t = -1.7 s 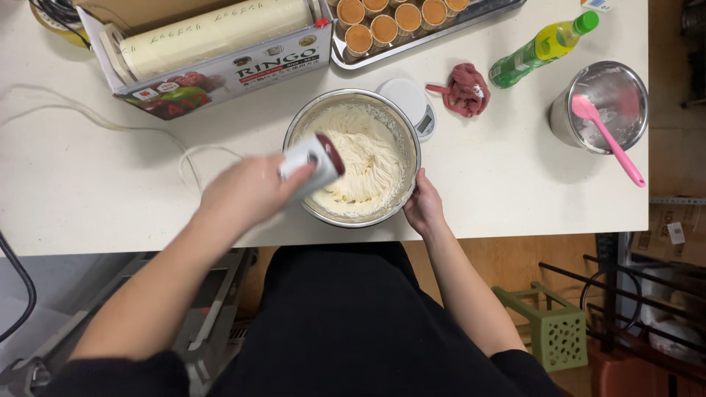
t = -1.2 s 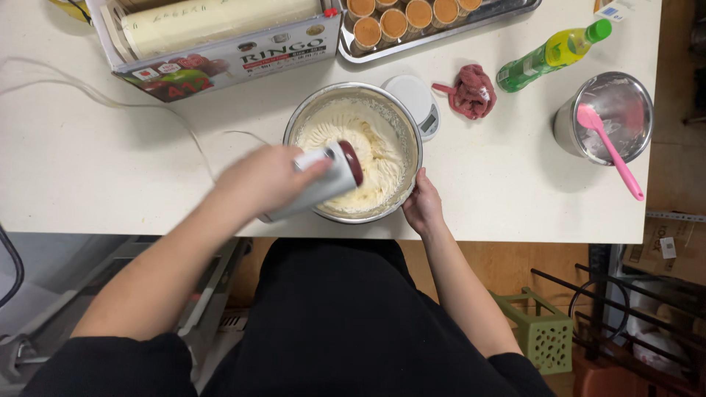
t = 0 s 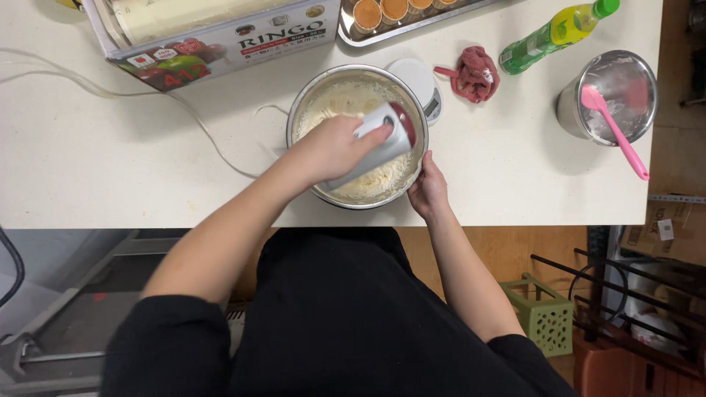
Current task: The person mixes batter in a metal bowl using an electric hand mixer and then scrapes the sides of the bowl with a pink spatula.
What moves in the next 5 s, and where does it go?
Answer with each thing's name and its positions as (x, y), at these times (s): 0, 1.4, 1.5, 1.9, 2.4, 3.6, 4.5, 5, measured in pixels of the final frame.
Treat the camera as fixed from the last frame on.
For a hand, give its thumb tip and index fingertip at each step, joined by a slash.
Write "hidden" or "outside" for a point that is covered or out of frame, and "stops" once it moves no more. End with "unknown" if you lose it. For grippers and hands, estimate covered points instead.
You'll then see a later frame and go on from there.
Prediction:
white and maroon electric hand mixer: (370, 143) (327, 126) (338, 129) (327, 144) (333, 154) (311, 149) (348, 167) (324, 165)
left hand: (389, 131)/(371, 145) (331, 124)/(314, 143) (343, 129)/(325, 142) (325, 148)/(313, 154) (330, 152)/(316, 162) (307, 139)/(289, 154) (345, 164)/(329, 179) (316, 173)/(309, 170)
right hand: (431, 152)/(410, 147) (430, 152)/(409, 148) (431, 151)/(410, 148) (427, 153)/(408, 150) (429, 152)/(409, 149) (428, 151)/(408, 150) (418, 155)/(414, 167) (439, 142)/(420, 151)

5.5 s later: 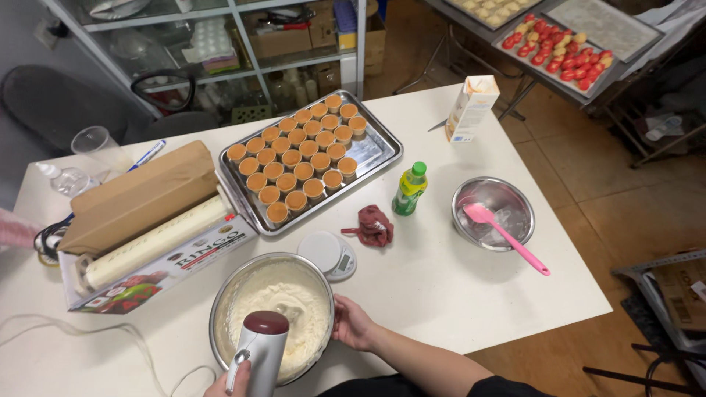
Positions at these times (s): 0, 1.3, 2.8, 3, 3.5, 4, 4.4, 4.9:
white and maroon electric hand mixer: (258, 353) (224, 364) (247, 322) (236, 324) (245, 379) (221, 354) (253, 366) (235, 376)
left hand: (247, 362)/(248, 360) (223, 366)/(220, 381) (245, 322)/(248, 340) (234, 322)/(228, 339) (236, 366)/(243, 388) (236, 359)/(222, 382) (252, 352)/(259, 370) (255, 370)/(249, 376)
right hand: (337, 294)/(323, 307) (335, 294)/(320, 304) (339, 292)/(324, 301) (338, 291)/(324, 301) (337, 288)/(323, 296) (333, 290)/(320, 296) stops

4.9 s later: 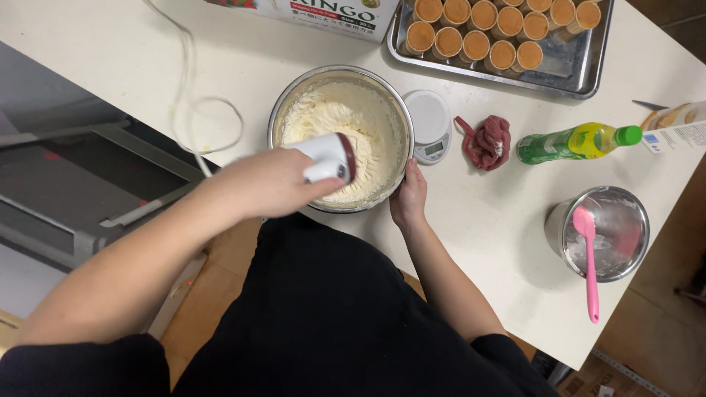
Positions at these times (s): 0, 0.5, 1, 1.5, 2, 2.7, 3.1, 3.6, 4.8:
white and maroon electric hand mixer: (309, 165) (342, 112) (303, 172) (310, 140) (338, 135) (344, 120) (351, 144) (298, 139) (303, 158)
left hand: (337, 179)/(316, 175) (351, 87)/(337, 114) (320, 167)/(298, 190) (332, 157)/(302, 171) (345, 139)/(329, 154) (353, 127)/(328, 143) (357, 155)/(336, 165) (317, 150)/(277, 164) (315, 153)/(290, 167)

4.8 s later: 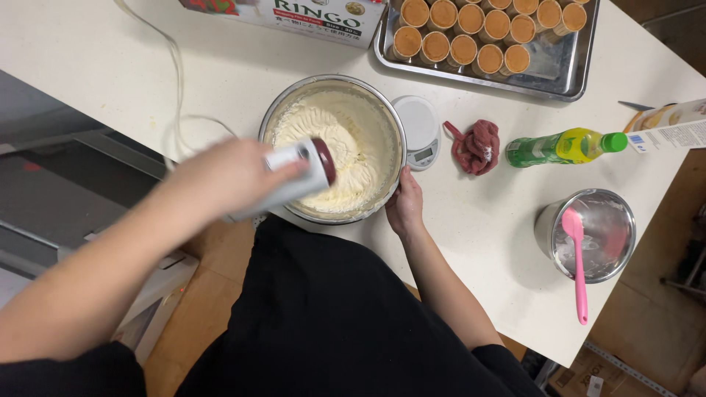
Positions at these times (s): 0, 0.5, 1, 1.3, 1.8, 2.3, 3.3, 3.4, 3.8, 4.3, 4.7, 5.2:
white and maroon electric hand mixer: (289, 174) (293, 185) (304, 187) (307, 152) (302, 161) (300, 165) (344, 144) (345, 168) (274, 135) (269, 149) (327, 165) (310, 158)
left hand: (302, 170)/(276, 182) (300, 180)/(278, 194) (316, 189)/(286, 194) (315, 159)/(287, 170) (306, 169)/(285, 180) (310, 167)/(278, 177) (350, 152)/(328, 160) (355, 179)/(332, 182) (289, 132)/(255, 143) (274, 138)/(240, 154) (313, 173)/(300, 179) (296, 158)/(281, 157)
right hand: (409, 168)/(390, 166) (410, 166)/(390, 162) (410, 170)/(391, 165) (411, 172)/(393, 168) (410, 170)/(391, 164) (410, 169)/(391, 163) (411, 171)/(391, 165) (411, 171)/(392, 165) (409, 169)/(390, 164) (408, 169)/(390, 165) (431, 202)/(433, 197) (587, 287)/(596, 284)

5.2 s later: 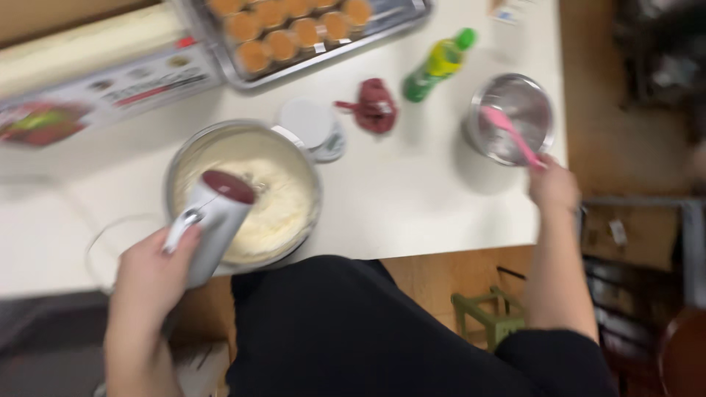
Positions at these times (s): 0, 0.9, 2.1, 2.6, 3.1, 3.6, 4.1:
white and maroon electric hand mixer: (212, 221) (119, 251) (101, 230) (88, 202) (138, 223) (139, 195) (146, 207)
pink spatula: (516, 138) (273, 227) (282, 179) (271, 207) (274, 199) (271, 232) (271, 204)
left hand: (195, 231)/(187, 236) (102, 262)/(114, 259) (89, 251)/(101, 247) (69, 225)/(80, 226) (126, 231)/(139, 228) (127, 208)/(130, 215) (137, 217)/(144, 222)
right hand: (533, 169)/(540, 161) (318, 239)/(297, 222) (312, 213)/(315, 210) (288, 226)/(294, 225) (297, 230)/(299, 216) (291, 265)/(293, 244) (290, 248)/(296, 225)

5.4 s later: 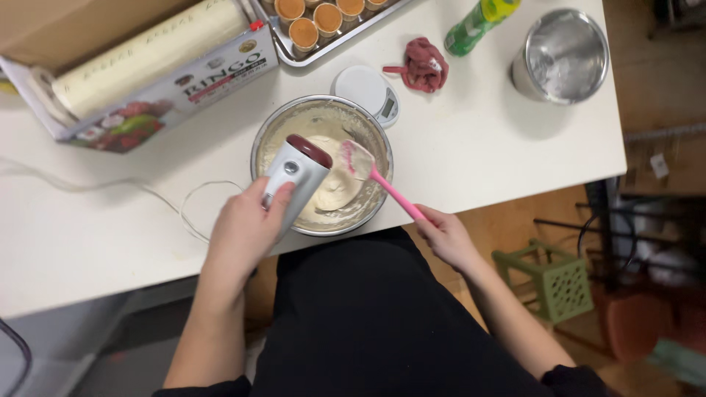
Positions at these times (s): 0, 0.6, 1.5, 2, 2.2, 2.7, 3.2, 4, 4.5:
white and maroon electric hand mixer: (291, 179) (302, 190) (285, 187) (286, 192) (291, 195) (289, 187) (295, 183) (291, 192) (289, 184)
pink spatula: (386, 185) (345, 168) (375, 196) (385, 184) (387, 176) (361, 198) (391, 164) (385, 167) (393, 166)
left hand: (290, 186)/(278, 199) (301, 190)/(292, 215) (280, 183)/(268, 206) (283, 191)/(275, 212) (288, 195)/(281, 217) (286, 182)/(279, 203) (291, 185)/(284, 204) (288, 192)/(283, 215) (286, 188)/(280, 210)
right hand: (419, 221)/(409, 207) (381, 196)/(370, 175) (410, 231)/(400, 209) (428, 220)/(415, 206) (424, 213)/(415, 195) (399, 232)/(387, 211) (437, 204)/(423, 189) (436, 198)/(426, 180) (437, 200)/(430, 182)

